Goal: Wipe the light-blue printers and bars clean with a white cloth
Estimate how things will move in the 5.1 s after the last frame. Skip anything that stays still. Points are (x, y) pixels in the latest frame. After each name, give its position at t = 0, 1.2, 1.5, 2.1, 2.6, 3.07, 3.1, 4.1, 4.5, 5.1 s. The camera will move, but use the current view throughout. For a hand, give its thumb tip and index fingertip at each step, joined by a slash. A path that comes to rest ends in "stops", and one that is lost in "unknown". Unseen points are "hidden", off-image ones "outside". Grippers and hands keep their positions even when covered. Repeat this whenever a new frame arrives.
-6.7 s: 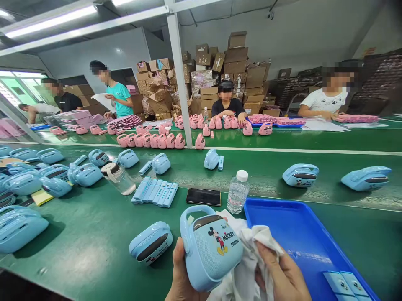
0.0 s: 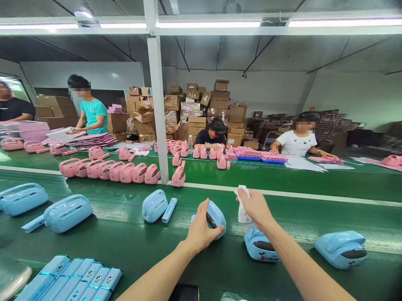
white cloth: (243, 205) (274, 229) hidden hidden hidden hidden hidden hidden hidden hidden
light-blue Mickey printer: (262, 245) (265, 237) outside hidden hidden hidden hidden hidden hidden hidden
light-blue Mickey printer: (215, 219) (196, 224) stops
left hand: (220, 228)/(208, 201) (198, 203)/(188, 180) unknown
right hand: (234, 191)/(237, 200) (267, 233)/(271, 232) unknown

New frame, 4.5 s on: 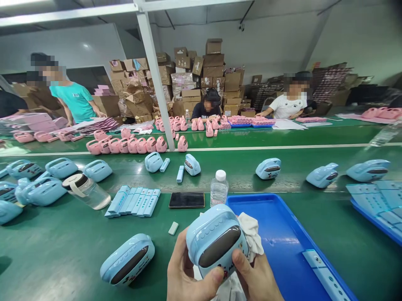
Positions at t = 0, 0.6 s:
white cloth: (251, 236) (211, 264)
light-blue Mickey printer: (217, 242) (190, 243)
left hand: (222, 266)/(203, 227) (160, 229)/(190, 217)
right hand: (234, 248)/(227, 219) (217, 264)/(212, 240)

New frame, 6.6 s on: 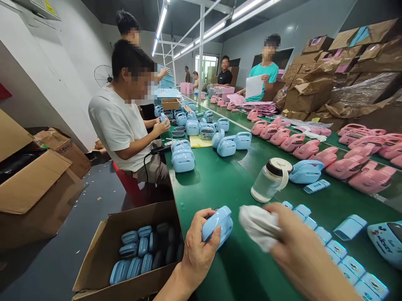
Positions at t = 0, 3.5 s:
left hand: (215, 226)/(213, 229) outside/(342, 294)

